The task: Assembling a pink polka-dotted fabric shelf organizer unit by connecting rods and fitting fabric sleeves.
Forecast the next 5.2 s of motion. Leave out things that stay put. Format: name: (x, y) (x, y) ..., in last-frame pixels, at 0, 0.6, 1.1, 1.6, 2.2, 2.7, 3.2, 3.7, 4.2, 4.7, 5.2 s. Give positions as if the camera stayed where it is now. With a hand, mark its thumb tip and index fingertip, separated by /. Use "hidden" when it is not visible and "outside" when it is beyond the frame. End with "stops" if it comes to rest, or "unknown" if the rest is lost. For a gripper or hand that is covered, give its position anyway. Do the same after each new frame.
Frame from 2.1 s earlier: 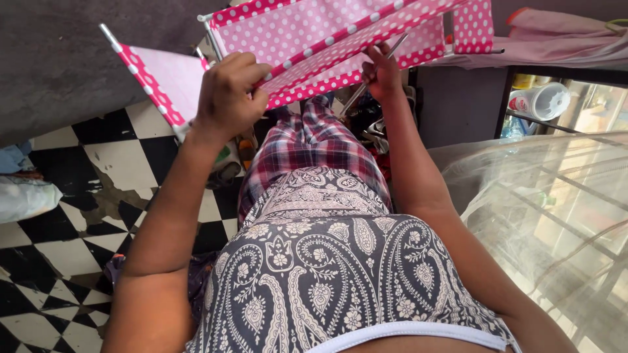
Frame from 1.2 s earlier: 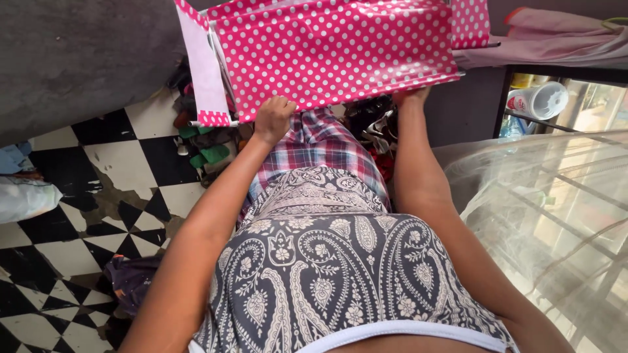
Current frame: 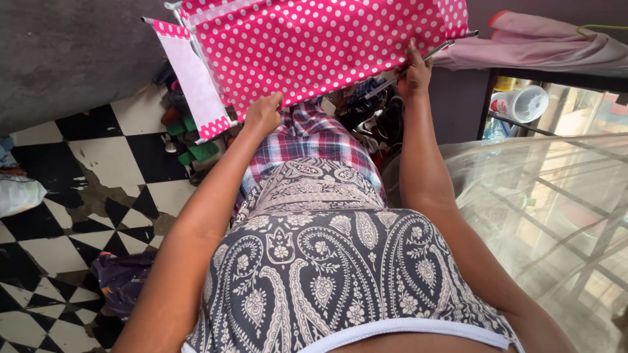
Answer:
pink polka-dot shelf frame: (329, 44) (325, 47) (317, 51) (310, 51) (296, 41) (300, 72) (300, 59) (302, 52) (311, 45) (322, 44) (346, 44)
pink polka-dot side panel with rods: (192, 78) (172, 80) (161, 87) (156, 85) (125, 87) (91, 61) (121, 86) (129, 92) (141, 88) (150, 84) (182, 78)
long pink polka-dot fabric shelf: (316, 51) (313, 56) (303, 58) (287, 57) (277, 78) (265, 41) (268, 72) (271, 73) (278, 78) (283, 76) (305, 62)
short metal rod: (407, 69) (405, 66) (410, 50) (401, 70) (403, 62) (406, 9) (406, 58) (404, 80) (413, 84) (412, 67) (349, 62)
left hand: (273, 110)/(278, 102) (264, 112)/(273, 96) (260, 107)/(265, 96) (259, 109)/(264, 95) (234, 101)/(241, 92) (187, 57)/(199, 46) (229, 105)/(237, 91) (241, 111)/(247, 93) (244, 107)/(245, 109) (257, 106)/(254, 105) (280, 89)/(280, 77)
right hand: (412, 41)/(414, 43) (405, 48)/(407, 54) (404, 31)/(406, 37) (394, 35)/(391, 43) (401, 29)/(397, 38) outside (401, 26)/(404, 40) (396, 54)/(397, 61) (400, 57)/(403, 65) (394, 59)/(400, 61) (342, 68)/(344, 62)

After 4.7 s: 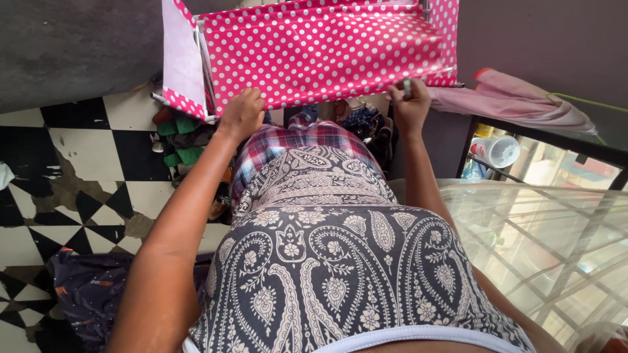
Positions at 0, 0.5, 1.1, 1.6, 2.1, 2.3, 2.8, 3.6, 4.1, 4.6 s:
pink polka-dot shelf frame: (339, 54) (359, 62) stops
pink polka-dot side panel with rods: (184, 59) (214, 58) (214, 58) (214, 58) (241, 73) (238, 85) (240, 116) (292, 129) (194, 231) (335, 231)
long pink polka-dot fabric shelf: (324, 57) (346, 46) (346, 46) (346, 46) (346, 46) (346, 46) (367, 66) (413, 83) (319, 36) (365, 28)
short metal rod: (406, 93) (350, 83) (314, 63) (334, 67) (340, 81) (352, 79) (369, 82) (416, 85) (441, 72) (348, 89)
left hand: (259, 112)/(257, 111) (282, 100)/(282, 89) (284, 88)/(278, 72) (215, 43)/(212, 31) (191, 2)/(222, 12) (210, 15)/(224, 30) (237, 71)/(243, 56) (239, 61)/(245, 56) (136, 75)/(124, 82) (161, 68)/(163, 84)
right hand: (391, 84)/(396, 86) (342, 88)/(345, 83) (316, 72)/(305, 60) (306, 71)/(304, 52) (312, 74)/(303, 67) (324, 70)/(317, 67) (325, 70)/(331, 69) (337, 73)/(336, 54) (429, 57)/(426, 58) (316, 100)/(309, 69)

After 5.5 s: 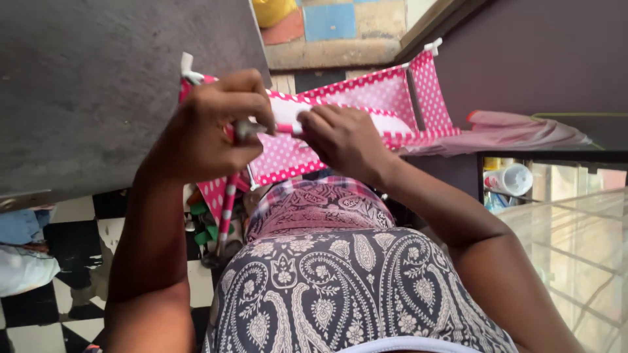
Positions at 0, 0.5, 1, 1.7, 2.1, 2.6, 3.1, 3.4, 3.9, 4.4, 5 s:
pink polka-dot side panel with rods: (211, 176) (189, 162) (145, 125) (128, 121) (198, 137) (155, 204) (203, 222) (205, 208) (213, 199) (228, 190) (98, 163)
long pink polka-dot fabric shelf: (339, 123) (335, 158) (339, 127) (304, 102) (316, 134) (318, 116) (330, 132) (338, 137) (338, 133) (334, 137) (374, 15)
left hand: (260, 140)/(268, 127) (271, 169)/(266, 145) (238, 173)/(229, 165) (287, 178)/(292, 165) (327, 223)/(334, 208) (318, 121)/(327, 67) (310, 13)/(292, 5) (307, 12)/outside (309, 17)/(290, 11) outside (127, 34)/(122, 52)
right hand: (298, 137)/(304, 119) (321, 191)/(335, 182) (331, 190)/(341, 179) (313, 151)/(312, 127) (302, 46)/(305, 2) (293, 21)/(283, 21) (299, 31)/(294, 36) (299, 34)/(297, 41) (296, 43)/(297, 48) (317, 37)/(299, 1) outside

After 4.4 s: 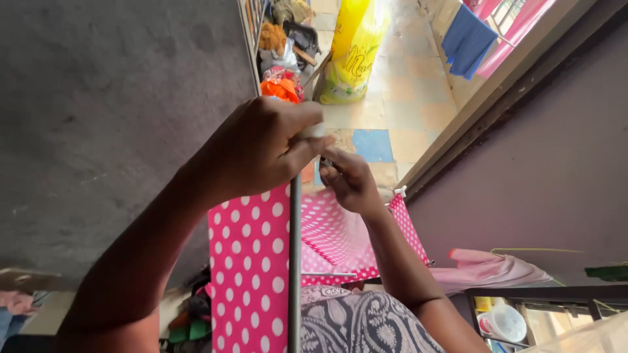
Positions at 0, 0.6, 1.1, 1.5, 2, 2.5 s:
pink polka-dot side panel with rods: (252, 260) (225, 206) (289, 230) (294, 227) stops
long pink polka-dot fabric shelf: (329, 227) (361, 158) (360, 171) (360, 180) (360, 192) (354, 213)
left hand: (317, 139)/(296, 140) (192, 158)/(185, 169) (260, 223)/(253, 229) (253, 209)/(235, 210) (341, 168)/(321, 127) (332, 157)/(333, 154)
right hand: (324, 168)/(315, 147) (451, 75)/(460, 51) unknown

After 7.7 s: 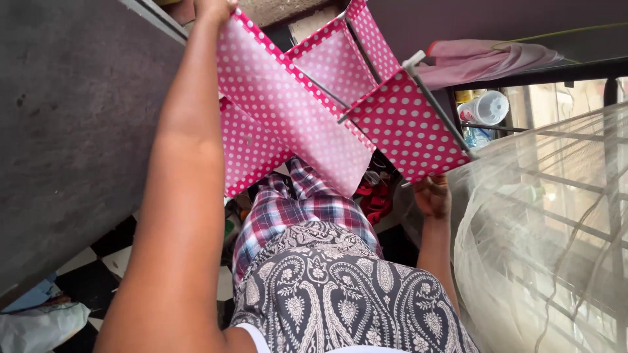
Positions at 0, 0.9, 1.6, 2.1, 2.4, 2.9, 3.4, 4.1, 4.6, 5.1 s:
pink polka-dot side panel with rods: (409, 125) (310, 103) (262, 116) (261, 119) (247, 128) (200, 150) (188, 150) (197, 153) stops
right hand: (428, 178)/(434, 160) (348, 159)/(353, 139) (326, 132)/(319, 133) (326, 141)/(320, 142) (303, 167)/(300, 159) (254, 203)/(234, 196) (260, 192)/(258, 185) (238, 191)/(235, 201) (241, 191)/(236, 197) (242, 191)/(238, 195)

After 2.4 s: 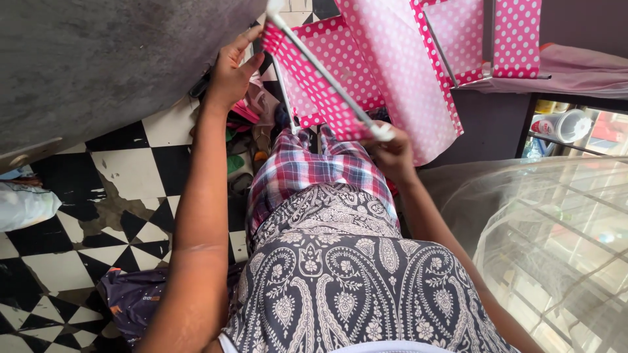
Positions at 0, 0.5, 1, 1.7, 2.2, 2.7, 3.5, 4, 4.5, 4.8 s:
pink polka-dot side panel with rods: (319, 86) (270, 99) (256, 96) (254, 99) (258, 96) (256, 97) (261, 99) (260, 103) (271, 103) (267, 111)
left hand: (267, 57)/(263, 28) (219, 39)/(240, 35) (209, 38)/(229, 41) (224, 43)/(238, 44) (228, 44)/(241, 46) (230, 42)/(242, 44) (239, 49)/(246, 46) (240, 47)/(246, 46) (240, 57)/(246, 55) (244, 65)/(247, 63)
right hand: (363, 142)/(361, 133) (303, 167)/(289, 155) (304, 156)/(303, 148) (277, 148)/(272, 157) (280, 149)/(274, 155) (277, 149)/(273, 152) (282, 149)/(278, 153) (282, 148)/(282, 152) (258, 63)/(248, 39) (257, 66)/(246, 53)

